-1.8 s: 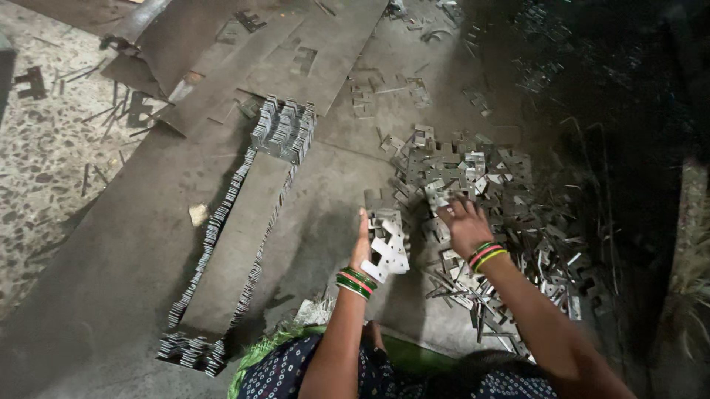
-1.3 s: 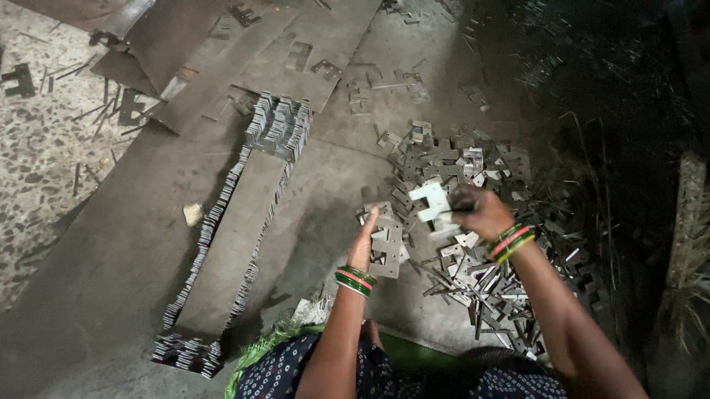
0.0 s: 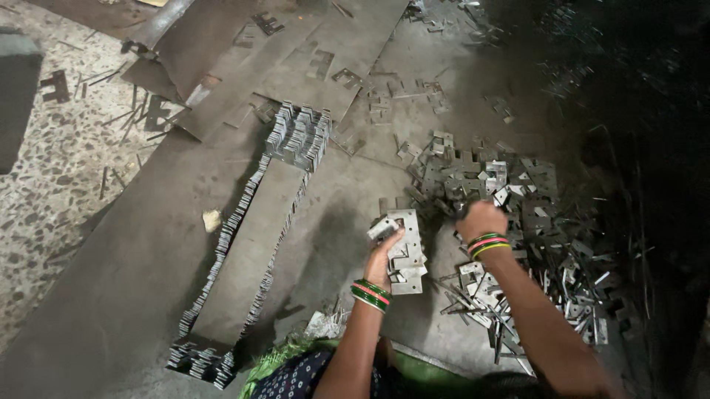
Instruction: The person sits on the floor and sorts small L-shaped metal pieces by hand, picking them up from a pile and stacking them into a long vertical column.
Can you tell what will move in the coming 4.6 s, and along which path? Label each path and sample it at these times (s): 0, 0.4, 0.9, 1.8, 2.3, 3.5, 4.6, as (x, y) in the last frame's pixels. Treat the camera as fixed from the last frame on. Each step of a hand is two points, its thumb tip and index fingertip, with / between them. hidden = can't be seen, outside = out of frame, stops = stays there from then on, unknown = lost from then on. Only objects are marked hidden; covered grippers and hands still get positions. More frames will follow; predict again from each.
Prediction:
right hand: (460, 223)/(474, 218) (478, 172)/(483, 171) (483, 232)/(474, 213) (471, 249)/(476, 233) (487, 292)/(479, 276) (471, 250)/(477, 239) (491, 282)/(495, 268)

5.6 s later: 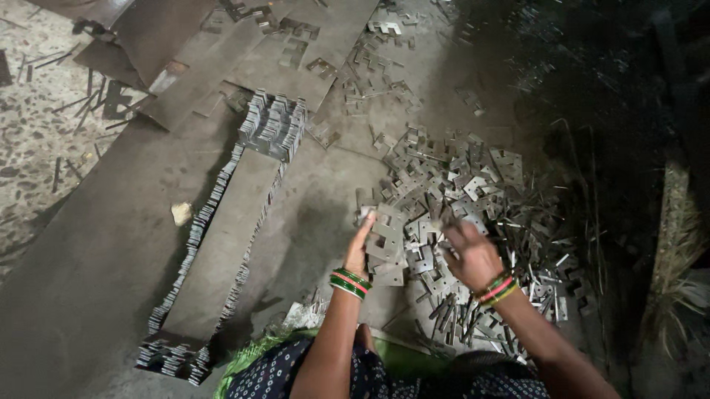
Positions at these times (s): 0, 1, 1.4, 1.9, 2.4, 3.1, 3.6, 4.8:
stack of E-shaped metal plates: (384, 241) (386, 243) (382, 240) (383, 239) (383, 241) (388, 242) (388, 243) (337, 210)
left hand: (371, 217)/(384, 215) (375, 220)/(384, 217) (375, 221)/(386, 219) (376, 219)/(384, 215) (375, 221)/(387, 220) (376, 223)/(386, 224) (374, 224)/(382, 224) (327, 214)/(325, 190)
right hand: (448, 253)/(440, 233) (451, 239)/(447, 214) (458, 238)/(453, 226) (456, 245)/(449, 230) (454, 269)/(448, 248) (460, 242)/(459, 239) (415, 245)/(393, 237) (373, 212)/(386, 167)

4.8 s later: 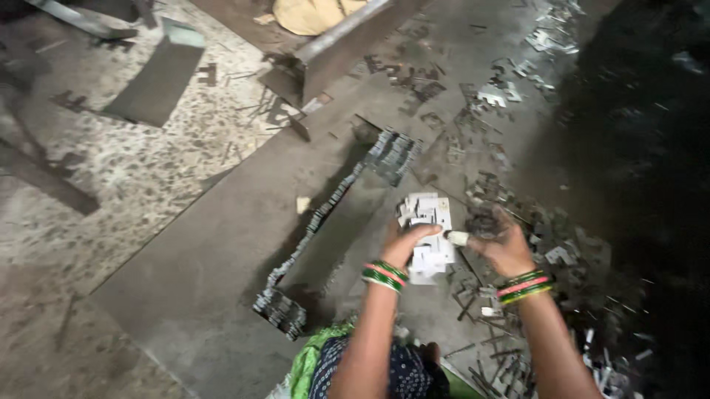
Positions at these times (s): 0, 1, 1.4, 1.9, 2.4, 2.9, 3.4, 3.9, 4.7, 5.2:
stack of E-shaped metal plates: (428, 235) (344, 231) (336, 236) (346, 219) (383, 171) stops
bunch of E-shaped metal plates: hidden hidden hidden hidden hidden hidden hidden (444, 265) (432, 295) (434, 309)
left hand: (432, 229)/(430, 213) (311, 201)/(316, 204) (311, 200)/(334, 214) (331, 210)/(321, 187) (347, 223)/(328, 189) (429, 220)/(421, 207) (459, 244)/(453, 256) (450, 246)/(448, 251) (435, 261)/(434, 260) (440, 268)/(438, 261)
right hand: (465, 242)/(483, 208) (339, 253)/(375, 205) (335, 261)/(366, 212) (351, 249)/(365, 211) (373, 201)/(398, 162) (499, 261)/(493, 249) (514, 267)/(515, 261) (498, 284)/(508, 281) outside/(599, 384) outside

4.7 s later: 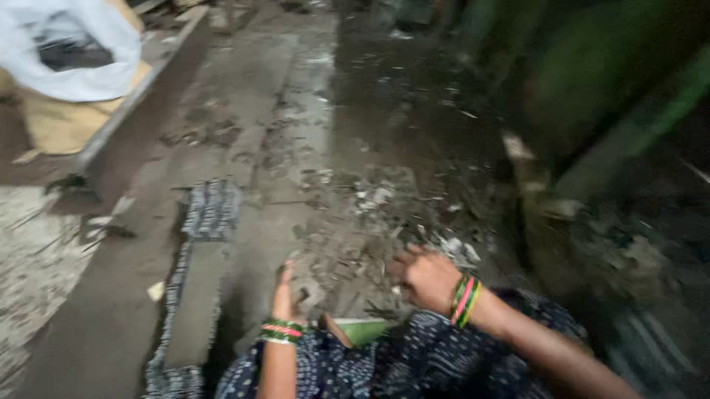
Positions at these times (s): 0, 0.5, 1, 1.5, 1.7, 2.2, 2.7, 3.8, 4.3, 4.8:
bunch of E-shaped metal plates: (307, 290) (291, 298) (218, 280) (259, 260) (269, 258) (309, 263) (305, 282) (316, 273) (315, 272) (304, 267)
left hand: (288, 264)/(297, 264) (263, 267)/(276, 263) (159, 257)/(196, 247) (247, 240)/(255, 257) (259, 238)/(255, 245) (304, 252)/(302, 269) (290, 263)/(302, 270) (310, 260)/(314, 260) (304, 257)/(311, 259) (284, 252)/(303, 251)
right hand: (403, 288)/(386, 265) outside (599, 375)/(596, 337) (442, 264)/(435, 249) (383, 256)/(389, 249) (360, 257)/(359, 247) (351, 265)/(352, 254) (366, 240)/(361, 232) (361, 244)/(352, 236) (338, 240)/(331, 224)

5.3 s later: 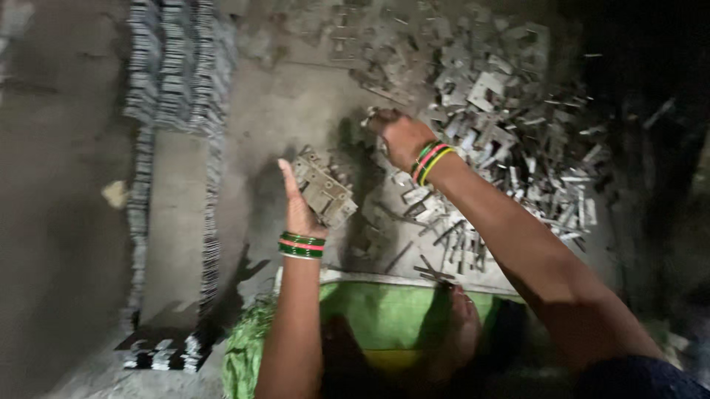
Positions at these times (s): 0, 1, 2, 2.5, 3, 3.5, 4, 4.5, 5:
bunch of E-shaped metal plates: (322, 190) (318, 192) (323, 189) (341, 200) (347, 197) (342, 196) (332, 198) (312, 196) (315, 196)
left hand: (277, 164)/(318, 157) (278, 169)/(316, 164) (290, 177)/(313, 168) (326, 175)/(340, 174) (318, 172)/(344, 175) (306, 172)/(331, 172) (291, 167)/(323, 169) (296, 177)/(308, 172) (296, 178)/(313, 171)
right hand: (392, 143)/(372, 125) (374, 166)/(368, 146) (384, 137)/(380, 117) (414, 162)/(420, 152) (408, 167)/(420, 147) (397, 187)/(405, 160) (392, 195)/(384, 179) (388, 220)/(373, 199) (406, 82)/(392, 45)

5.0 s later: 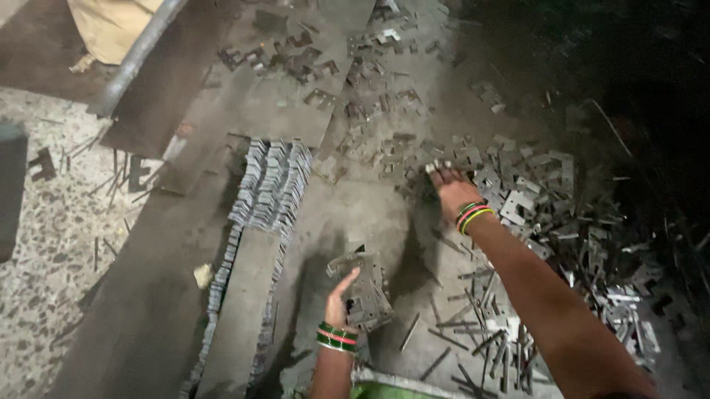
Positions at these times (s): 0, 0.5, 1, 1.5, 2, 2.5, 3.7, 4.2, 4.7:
bunch of E-shaped metal plates: (364, 289) (376, 266) (374, 263) (369, 267) (367, 270) (362, 276) (374, 275) (371, 275) (361, 275)
left hand: (350, 272)/(364, 266) (359, 259)/(376, 253) (353, 257)/(368, 249) (358, 260)/(371, 256) (354, 265)/(366, 259) (349, 268)/(366, 262) (358, 265)/(373, 262) (356, 272)/(374, 267) (343, 274)/(363, 266)
right hand: (445, 198)/(433, 171) (424, 188)/(428, 178) (444, 202)/(447, 190) (422, 214)/(409, 186) (405, 181)/(384, 167) (405, 181)/(417, 157) (433, 219)/(423, 192) (403, 194)/(409, 178) (378, 204)/(380, 190)

